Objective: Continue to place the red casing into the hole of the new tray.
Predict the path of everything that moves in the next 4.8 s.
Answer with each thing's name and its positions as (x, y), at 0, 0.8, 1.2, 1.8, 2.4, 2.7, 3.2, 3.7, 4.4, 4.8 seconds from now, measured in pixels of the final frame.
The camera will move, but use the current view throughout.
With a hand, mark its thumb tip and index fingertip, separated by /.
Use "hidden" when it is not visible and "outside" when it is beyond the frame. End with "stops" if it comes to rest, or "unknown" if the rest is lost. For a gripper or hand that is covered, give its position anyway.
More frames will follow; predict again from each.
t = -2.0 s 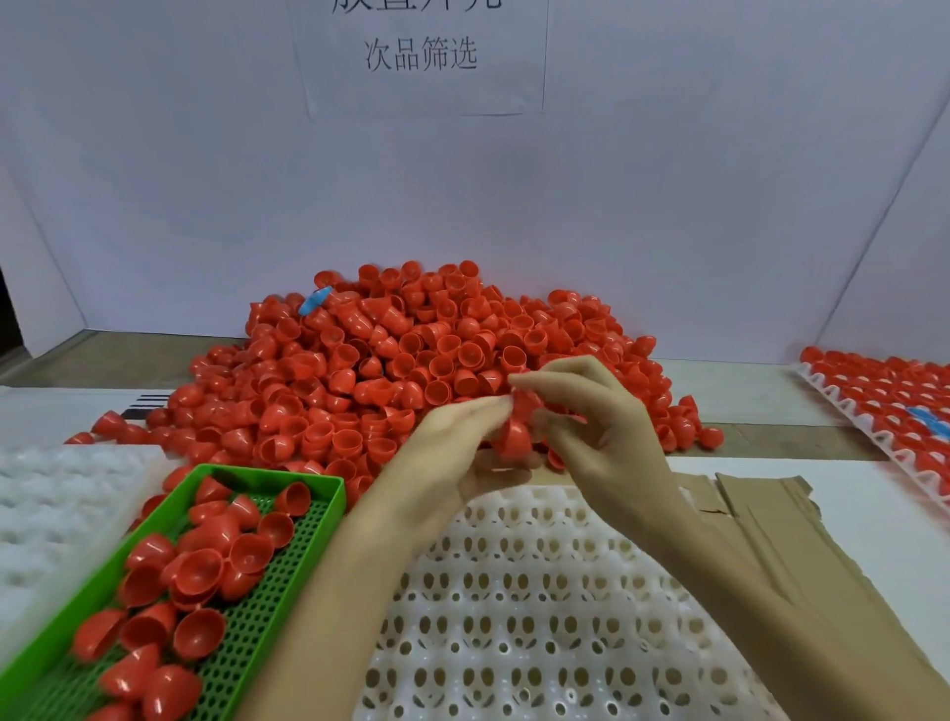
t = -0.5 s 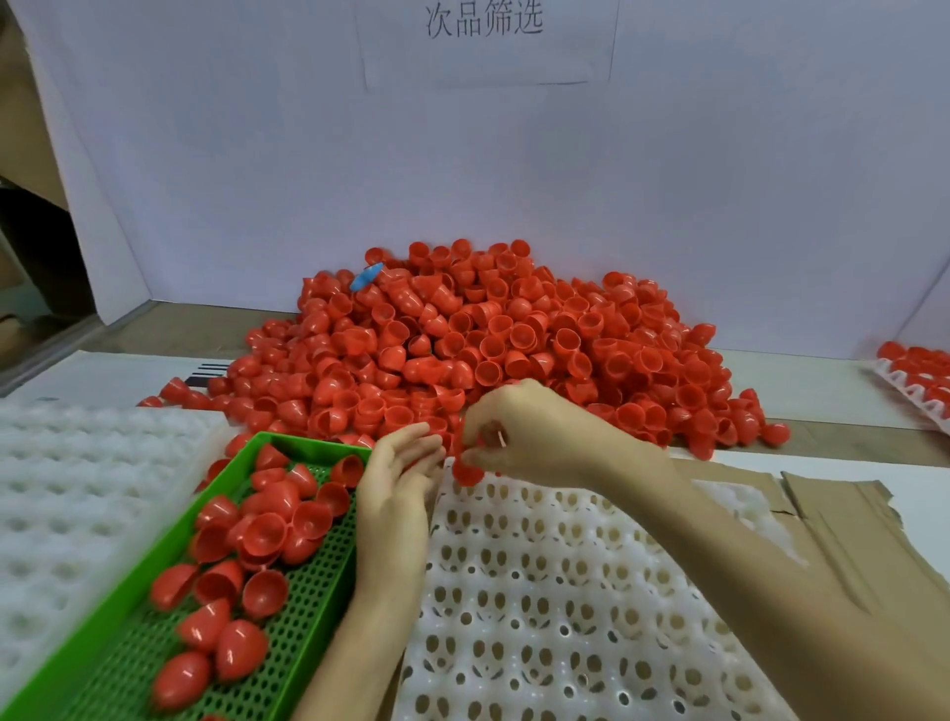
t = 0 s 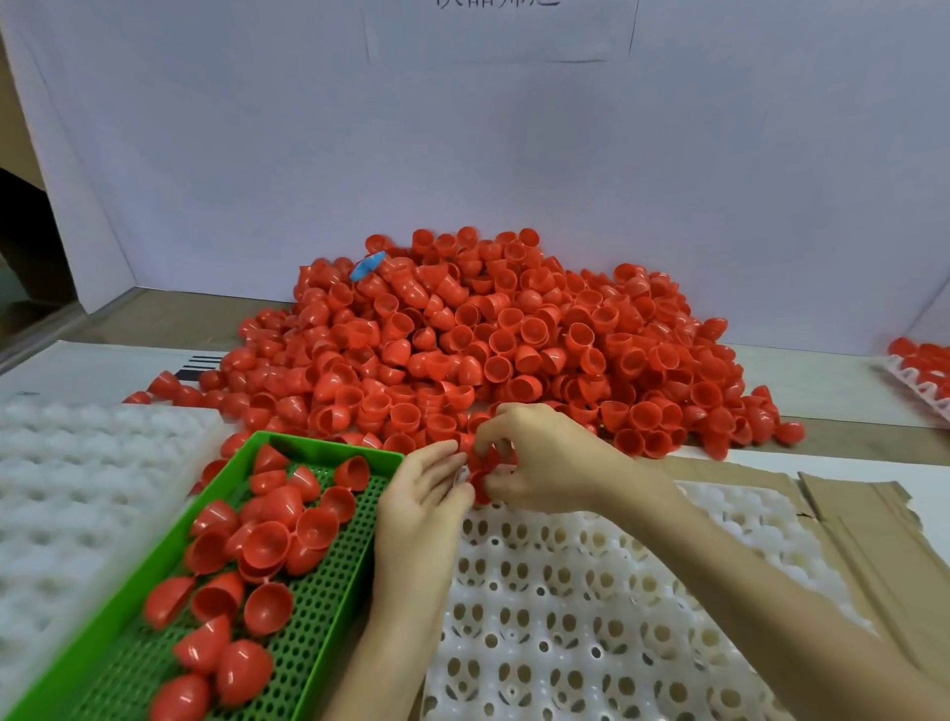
red hinged plastic casing: (477, 471) (476, 477) (485, 502) stops
red hinged plastic casing: hidden hidden hidden (516, 452) (553, 452) (521, 445) (533, 463) (535, 459) (518, 500) (524, 499)
left hand: (470, 481)/(467, 435) (465, 489)/(478, 451) (471, 475)/(476, 452) (488, 472)/(485, 455) (548, 473)/(542, 421) (528, 458)/(526, 441) (517, 480)/(510, 418) (531, 477)/(526, 424) (454, 440)/(464, 398) (466, 404)/(467, 378)
right hand: (475, 476)/(474, 462) (473, 480)/(467, 467) (476, 488)/(479, 484) (520, 442)/(525, 452) (547, 448)/(528, 440) (542, 445)/(520, 456) (527, 473)/(517, 464) (536, 468)/(533, 447) (515, 491)/(507, 486) (517, 396)/(497, 411)

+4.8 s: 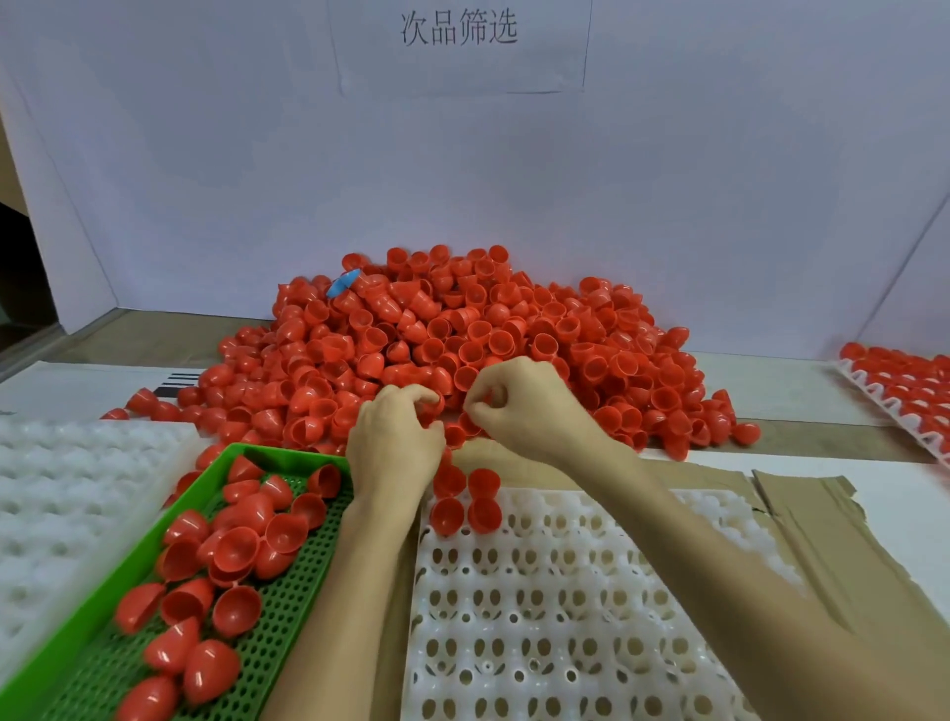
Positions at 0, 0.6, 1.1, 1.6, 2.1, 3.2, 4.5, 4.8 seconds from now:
red hinged plastic casing: (442, 406) (440, 330) (454, 344) (465, 347) (504, 345) (526, 502) stops
left hand: (435, 412)/(436, 387) (410, 336)/(442, 328) (421, 336)/(448, 333) (447, 360)/(453, 327) (483, 367)/(500, 331) (490, 486)/(497, 485) (495, 495)/(498, 483) (495, 497)/(496, 480)
right hand: (481, 403)/(462, 417) (471, 322)/(471, 329) (475, 368)/(472, 346) (493, 358)/(469, 351) (503, 336)/(505, 334) (520, 502)/(511, 496) (515, 496)/(507, 478) (517, 498)/(507, 478)

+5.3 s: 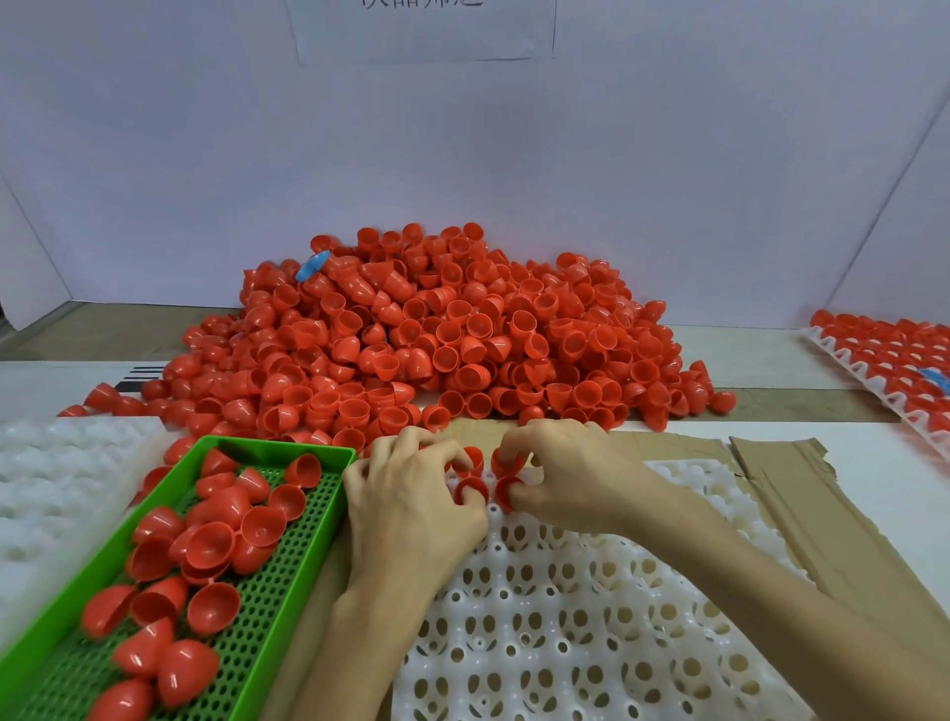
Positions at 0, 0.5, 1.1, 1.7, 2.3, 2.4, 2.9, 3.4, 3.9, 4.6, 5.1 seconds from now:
red hinged plastic casing: hidden hidden hidden (610, 352) (526, 402) (522, 397) (548, 377) (541, 454) (542, 473) stops
left hand: (475, 478)/(475, 457) (477, 473)/(484, 461) (462, 457)/(470, 433) (443, 425)/(456, 412) (526, 436)/(526, 404) (514, 439)/(519, 396) (475, 423)/(481, 368) (525, 482)/(534, 483) (525, 486)/(521, 499) (543, 486)/(555, 474) (543, 481)/(558, 455)
right hand: (502, 477)/(491, 459) (499, 477)/(490, 462) (588, 364)/(582, 350) (616, 345)/(599, 335) (544, 409)/(520, 381) (544, 403)/(516, 385) (542, 397)/(513, 403) (541, 452)/(529, 455) (530, 473)/(521, 464) (529, 482)/(525, 461) (536, 460)/(528, 454)

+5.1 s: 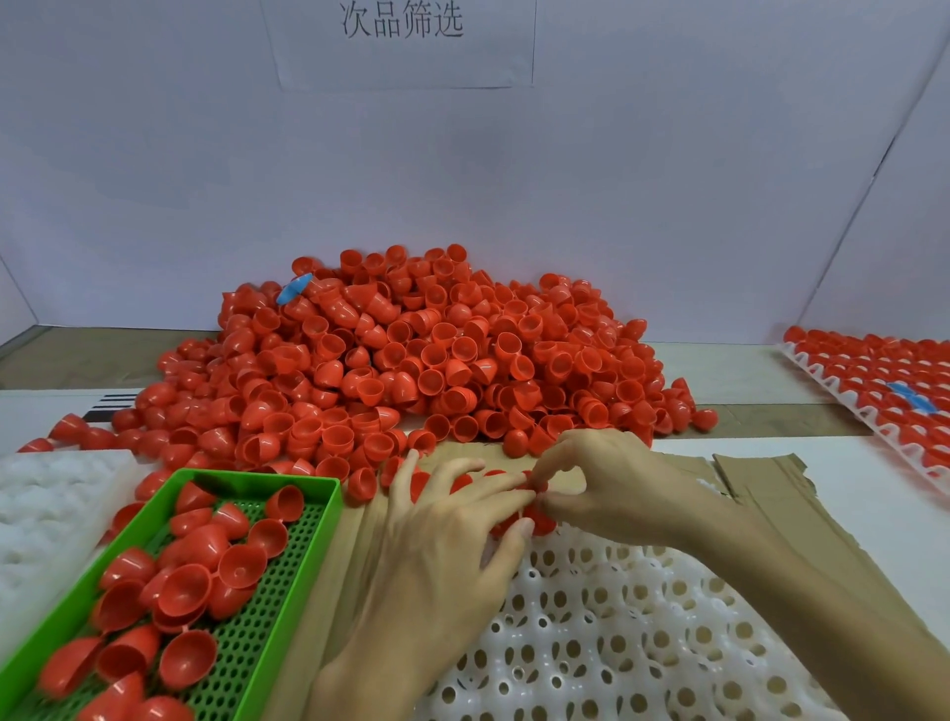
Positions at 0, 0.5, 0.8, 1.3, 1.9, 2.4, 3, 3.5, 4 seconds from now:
red hinged plastic casing: hidden hidden (605, 371) (543, 463) (499, 452) (292, 437) hidden hidden hidden
red hinged plastic casing: hidden hidden hidden hidden hidden hidden hidden (528, 442) (531, 419)
left hand: (533, 511)/(546, 481) (496, 481)/(515, 487) (487, 476)/(508, 481) (551, 487)/(528, 412) (477, 440)/(502, 444) (304, 455)/(337, 419) (325, 401)/(359, 403) (633, 616)/(627, 607) (506, 449)/(529, 450)
right hand: (525, 486)/(517, 479) (581, 365)/(587, 364) (599, 353)/(596, 360) (557, 487)/(549, 477) (548, 466)/(526, 449) (546, 470)/(521, 480) (566, 426)/(542, 434) (536, 437)/(539, 437) (556, 431)/(547, 427)

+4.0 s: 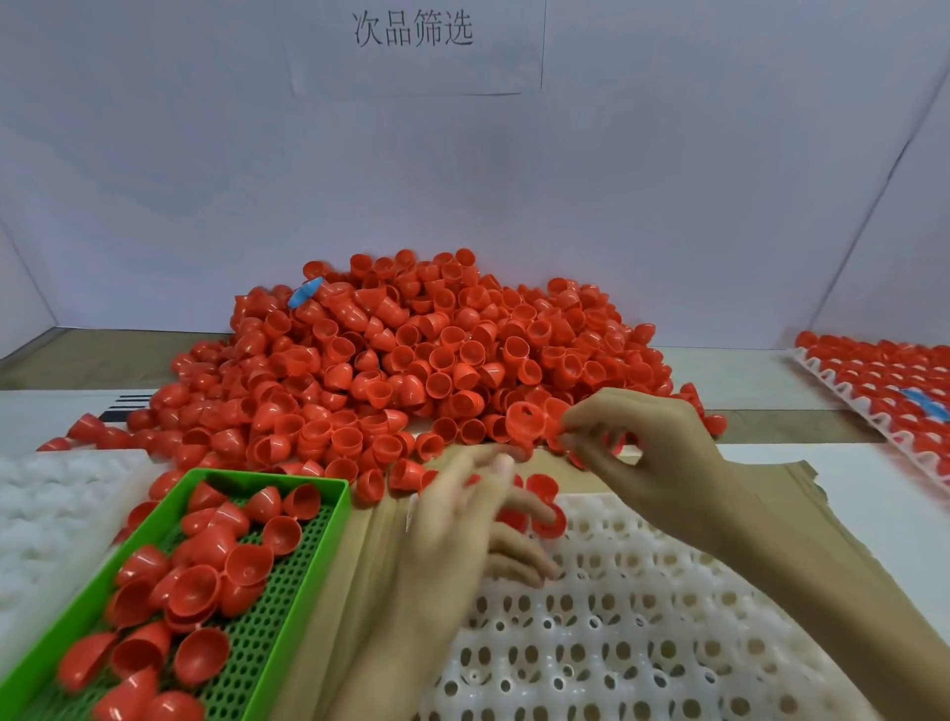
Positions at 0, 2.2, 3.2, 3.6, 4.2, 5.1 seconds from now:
red hinged plastic casing: hidden (548, 403) (553, 499) hidden hidden hidden
left hand: (514, 453)/(536, 454) (377, 422)/(389, 406) (557, 504)/(561, 453) unknown
right hand: (564, 436)/(555, 432) (541, 407)/(547, 391) (568, 466)/(537, 475) (609, 429)/(579, 443) (707, 396)/(689, 402) (641, 462)/(633, 476)

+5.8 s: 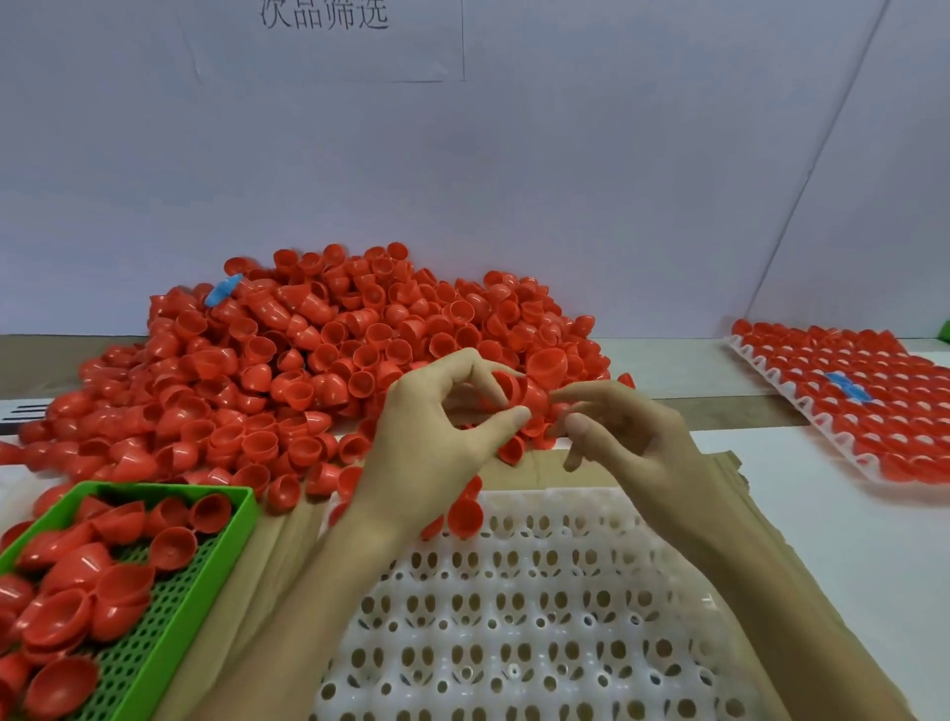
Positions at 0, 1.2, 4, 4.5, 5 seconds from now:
red hinged plastic casing: (534, 398) (548, 417) (530, 434) (520, 458) (509, 484)
red plastic casing shell: (508, 391) (435, 437) hidden hidden hidden
left hand: (526, 412)/(504, 412) (466, 463)/(468, 412) (255, 381)/(306, 346) unknown
right hand: (557, 417)/(550, 401) (547, 447)/(531, 436) (531, 460)/(514, 460) unknown

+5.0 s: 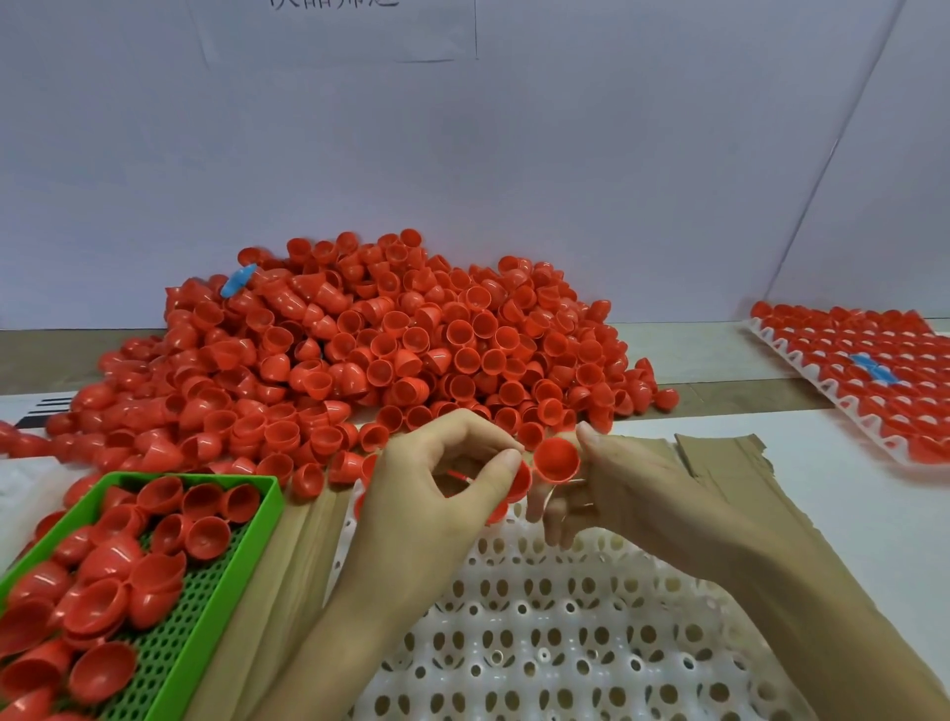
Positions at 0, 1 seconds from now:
left hand: (510, 459)/(529, 464) (522, 475)/(548, 417)
right hand: (556, 445)/(526, 467) (535, 473)/(538, 450)

